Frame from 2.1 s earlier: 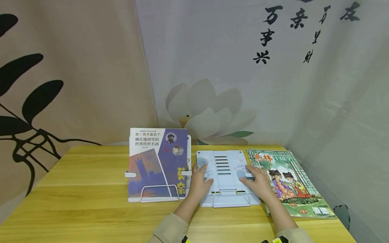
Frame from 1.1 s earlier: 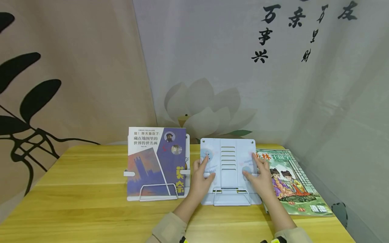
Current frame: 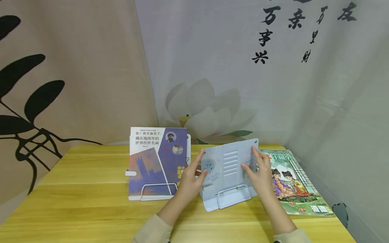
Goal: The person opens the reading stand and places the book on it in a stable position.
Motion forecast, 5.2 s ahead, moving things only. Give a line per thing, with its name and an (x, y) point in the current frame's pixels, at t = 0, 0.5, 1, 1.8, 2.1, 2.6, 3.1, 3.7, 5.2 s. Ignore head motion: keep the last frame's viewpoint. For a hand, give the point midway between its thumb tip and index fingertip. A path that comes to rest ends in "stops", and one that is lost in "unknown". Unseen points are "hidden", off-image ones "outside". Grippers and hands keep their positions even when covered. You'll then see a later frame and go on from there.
light blue folding reading stand: (230, 173) (233, 177) (235, 179) (236, 179) (240, 180) (244, 180) (249, 178) (248, 178) (243, 189)
left hand: (202, 160) (208, 171) (216, 180) (227, 183) (232, 188) (222, 186) (220, 197) stops
right hand: (244, 155) (241, 150) (240, 149) (237, 144) (236, 146) (238, 147) (243, 146) (243, 147) (207, 174)

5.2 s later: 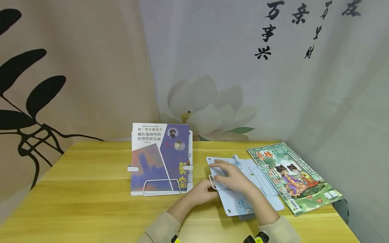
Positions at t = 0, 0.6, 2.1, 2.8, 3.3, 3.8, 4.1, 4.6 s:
light blue folding reading stand: (244, 186) (227, 183) (239, 179) (243, 179) stops
left hand: (220, 193) (211, 175) (227, 184) (220, 191) (221, 189) (222, 189) (222, 188) (235, 182)
right hand: (209, 171) (204, 164) (227, 154) (230, 153) (226, 153) (224, 153) (230, 148) (224, 137)

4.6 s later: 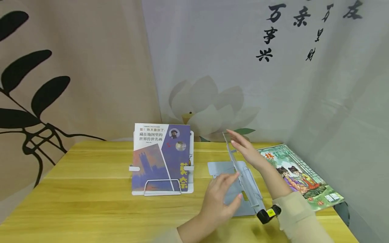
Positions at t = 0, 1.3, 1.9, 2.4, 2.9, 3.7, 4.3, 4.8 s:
light blue folding reading stand: (242, 178) (233, 174) (230, 165) stops
green illustrated magazine: (294, 177) (294, 177) (294, 177) (294, 177) (294, 177) (294, 177) (293, 179) (297, 186)
left hand: (236, 183) (210, 155) (208, 145) (211, 145) (245, 166) (276, 196) (281, 199) (274, 198)
right hand: (225, 138) (245, 149) (244, 144) (253, 142) (279, 160) (316, 178) (321, 184) unknown

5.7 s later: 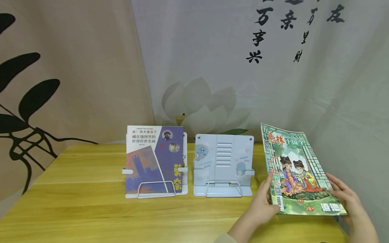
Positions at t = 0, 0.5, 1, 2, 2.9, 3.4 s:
green illustrated magazine: (297, 171) (302, 160) (282, 147) (233, 127) (226, 137) hidden
left hand: (272, 190) (270, 179) (241, 157) (197, 138) (195, 144) unknown
right hand: (323, 180) (325, 169) (305, 157) (255, 136) (247, 143) unknown

